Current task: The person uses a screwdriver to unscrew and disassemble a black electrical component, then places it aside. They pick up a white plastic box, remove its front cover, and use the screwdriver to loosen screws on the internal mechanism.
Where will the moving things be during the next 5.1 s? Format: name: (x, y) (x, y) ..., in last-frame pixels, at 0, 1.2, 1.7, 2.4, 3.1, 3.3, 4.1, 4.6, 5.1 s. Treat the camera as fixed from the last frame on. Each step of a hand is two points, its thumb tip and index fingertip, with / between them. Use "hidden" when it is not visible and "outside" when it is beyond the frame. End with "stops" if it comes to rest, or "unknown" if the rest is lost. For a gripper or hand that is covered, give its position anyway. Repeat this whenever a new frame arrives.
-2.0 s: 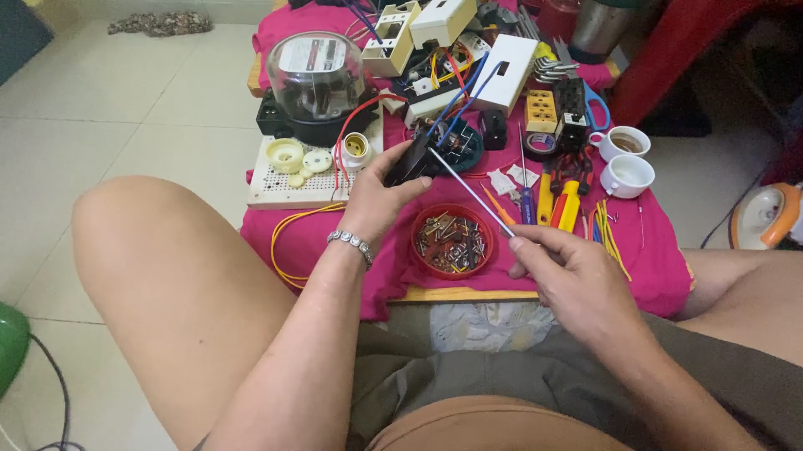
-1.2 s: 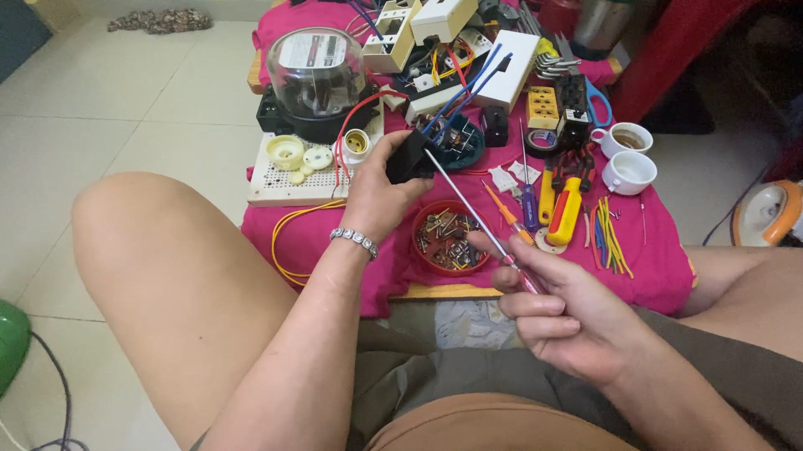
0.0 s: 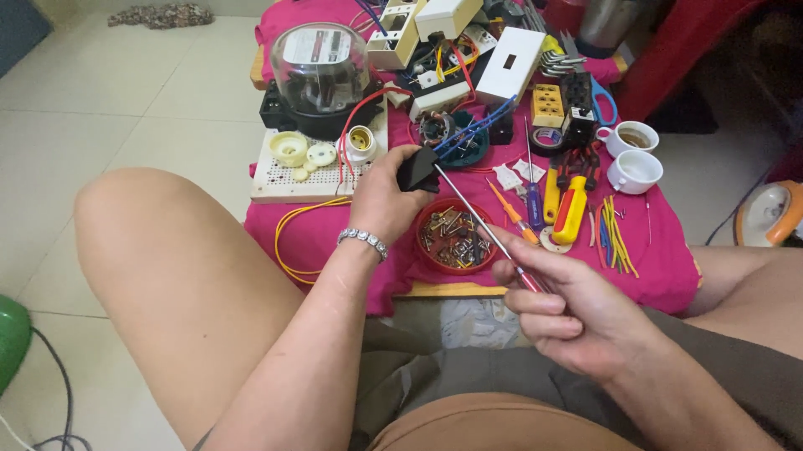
red-handled screwdriver: (504, 251) (511, 240) (511, 240) (514, 242) (517, 244) (513, 249) (520, 247) stops
short blue wire: (474, 132) (464, 125) (462, 130) (466, 133) (471, 138) (472, 140) (472, 145) (475, 146) (480, 152)
short blue wire: (474, 123) (463, 119) (461, 124) (464, 128) (471, 134) (473, 137) (473, 142) (475, 143) (479, 146)
right hand: (520, 248)/(485, 227) (535, 248)/(511, 245) (520, 265)/(510, 226) (534, 247)/(515, 235) (521, 270)/(518, 241) (532, 250)/(514, 246) (524, 274)/(522, 235) (523, 262)/(522, 240) (525, 283)/(520, 246)

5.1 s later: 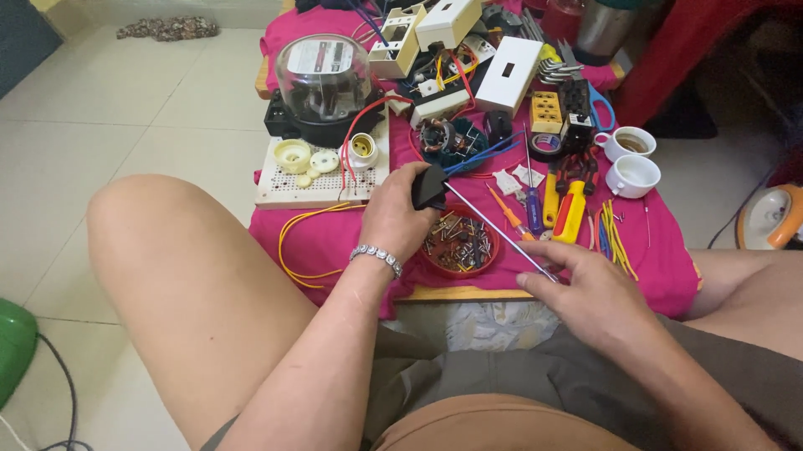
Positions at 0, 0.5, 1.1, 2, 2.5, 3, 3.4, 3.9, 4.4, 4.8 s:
red-handled screwdriver: (526, 256) (556, 184) (526, 198) (654, 187) (623, 183) (514, 232) (514, 232) (500, 242) stops
black electrical component: (429, 188) (457, 204) (472, 222) (428, 187) (423, 184) (413, 176) stops
short blue wire: (483, 159) (508, 193) (516, 220) (623, 209) (610, 238) stops
short blue wire: (482, 153) (515, 191) (514, 218) (475, 133) (466, 129) (426, 105) (438, 109) (442, 105) (447, 107) (447, 109)
left hand: (434, 213)/(430, 168) (446, 229)/(466, 183) (453, 246)/(480, 204) (440, 212)/(422, 172) (438, 209)/(418, 171) (432, 193)/(412, 165) (437, 197)/(419, 166) (428, 199)/(407, 158) stops
right hand: (530, 289)/(524, 252) (550, 223)/(546, 196) (533, 234)/(531, 218) (631, 206)/(638, 212) (618, 209)/(613, 185) (528, 258)/(521, 230) (524, 253)/(514, 224) (520, 248)/(495, 240) (510, 261)/(511, 252) (507, 266)/(514, 252)

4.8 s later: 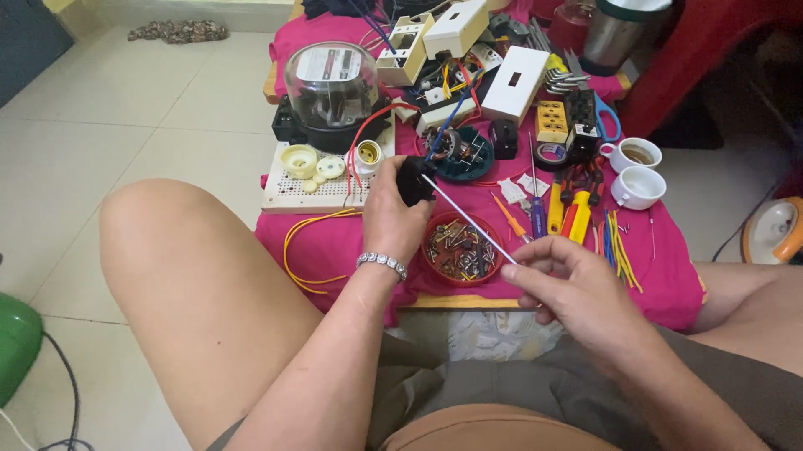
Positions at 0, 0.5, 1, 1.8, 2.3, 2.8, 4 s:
short blue wire: (452, 115) (450, 112) (450, 111) (452, 110) (453, 111) (452, 110) (432, 108)
right hand: (509, 272)/(516, 258) (510, 273)/(507, 266) (515, 269)/(504, 261) (522, 253)/(498, 263) (525, 254)/(493, 259) (520, 261)/(498, 247) (511, 251)/(477, 237)

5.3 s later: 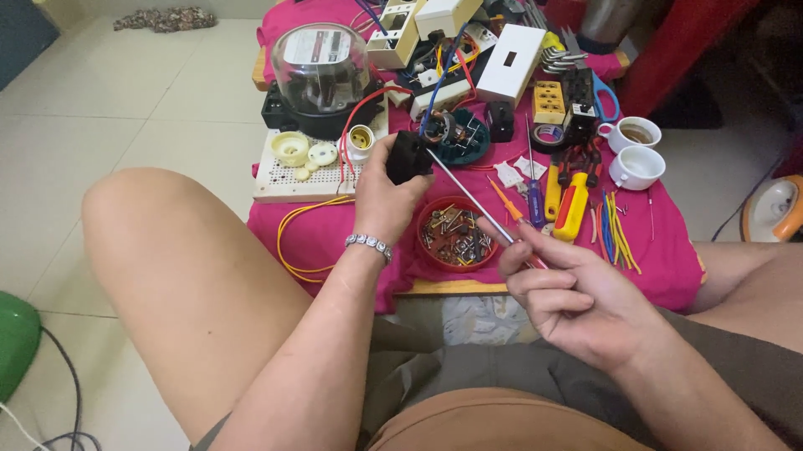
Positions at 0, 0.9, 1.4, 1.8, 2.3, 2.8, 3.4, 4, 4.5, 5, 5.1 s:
red-handled screwdriver: (503, 233) (520, 237) (521, 231) (518, 243) (522, 241) (521, 247) (534, 245) (553, 201) (559, 187) (653, 213) (657, 215)
black electrical component: (409, 158) (418, 167) (415, 169) (414, 172) (417, 172) (431, 180) (440, 183) (461, 200) (468, 206) (433, 180) (432, 181)
short blue wire: (438, 83) (460, 99) (462, 106) (459, 109) (460, 112) (485, 137) (499, 141) (531, 189) (536, 205) (612, 207) (616, 213)
left hand: (425, 183)/(404, 140) (438, 192)/(419, 150) (433, 195)/(414, 150) (432, 197)/(412, 152) (434, 199)/(415, 155) (439, 207)/(430, 161) (446, 211)/(437, 163) (447, 226)/(464, 178) (446, 231)/(477, 187) (439, 208)/(429, 159) (439, 207)/(426, 161)
right hand: (533, 228)/(482, 223) (523, 255)/(512, 222) (523, 262)/(520, 229) (523, 275)/(521, 240) (524, 268)/(520, 234) (530, 257)/(527, 267) (538, 263)/(554, 274) (548, 238)/(557, 193) (557, 214)/(562, 205) (619, 228)/(630, 227) (618, 226)/(634, 229)

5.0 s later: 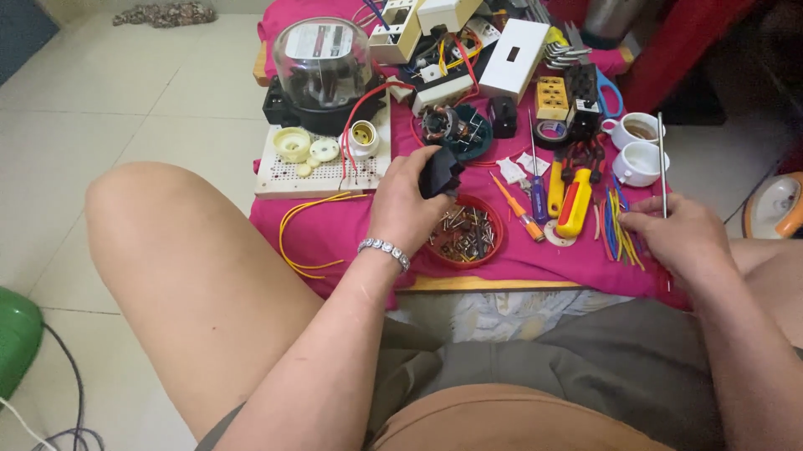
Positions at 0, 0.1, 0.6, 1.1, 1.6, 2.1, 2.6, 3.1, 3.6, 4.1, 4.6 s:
red-handled screwdriver: (664, 207) (667, 209) (520, 201) (512, 220) (515, 218) (519, 230) (516, 229) (513, 231) stops
black electrical component: (440, 173) (439, 173) (416, 165) (408, 161) (415, 162) (417, 159) (415, 151) (415, 149) stops
left hand: (446, 201)/(436, 152) (446, 201)/(434, 153) (435, 185)/(411, 150) (430, 181)/(402, 151) (435, 186)/(410, 149) (436, 185)/(413, 142) (433, 179)/(411, 133) (431, 178)/(411, 128) (433, 174)/(410, 124) stops
right hand: (628, 222)/(639, 221) (628, 220)/(644, 223) (541, 245)/(532, 211) (530, 255)/(516, 219) (535, 250)/(521, 213) (541, 228)/(511, 220) (544, 227)/(515, 240) (542, 231)/(513, 242) (545, 227)/(504, 233) (547, 228)/(517, 237) (543, 228)/(506, 236)

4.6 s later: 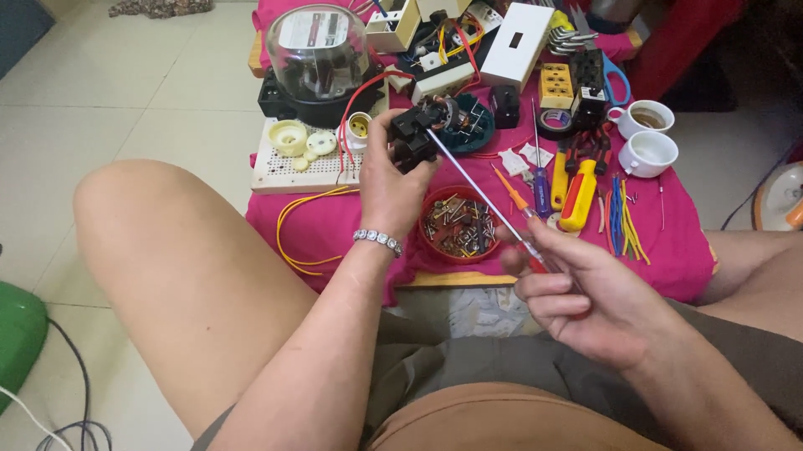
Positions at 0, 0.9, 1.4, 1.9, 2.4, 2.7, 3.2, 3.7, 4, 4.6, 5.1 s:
red-handled screwdriver: (506, 224) (505, 230) (507, 228) (505, 228) (498, 196) (494, 186) (529, 112) (581, 54) (566, 53) (525, 73) (541, 82)
black electrical component: (413, 138) (415, 138) (417, 138) (416, 152) (462, 189) (456, 181) (492, 120) (554, 55) (551, 49) stops
left hand: (432, 168)/(406, 116) (431, 168)/(407, 115) (433, 169)/(411, 117) (442, 168)/(402, 118) (484, 179)/(449, 177) (478, 170)/(436, 175) (451, 140)/(427, 119) (429, 139)/(417, 114) (428, 134)/(417, 109) (430, 137)/(421, 116) (426, 142)/(418, 121)
right hand: (541, 223)/(503, 232) (530, 236)/(492, 236) (535, 235)/(491, 229) (500, 249)/(509, 264) (471, 223)/(497, 202) (461, 215)/(490, 189) (504, 134)/(521, 141) (557, 64)/(587, 64) (554, 72)/(577, 56) (511, 89)/(513, 76) (527, 100)/(532, 97)

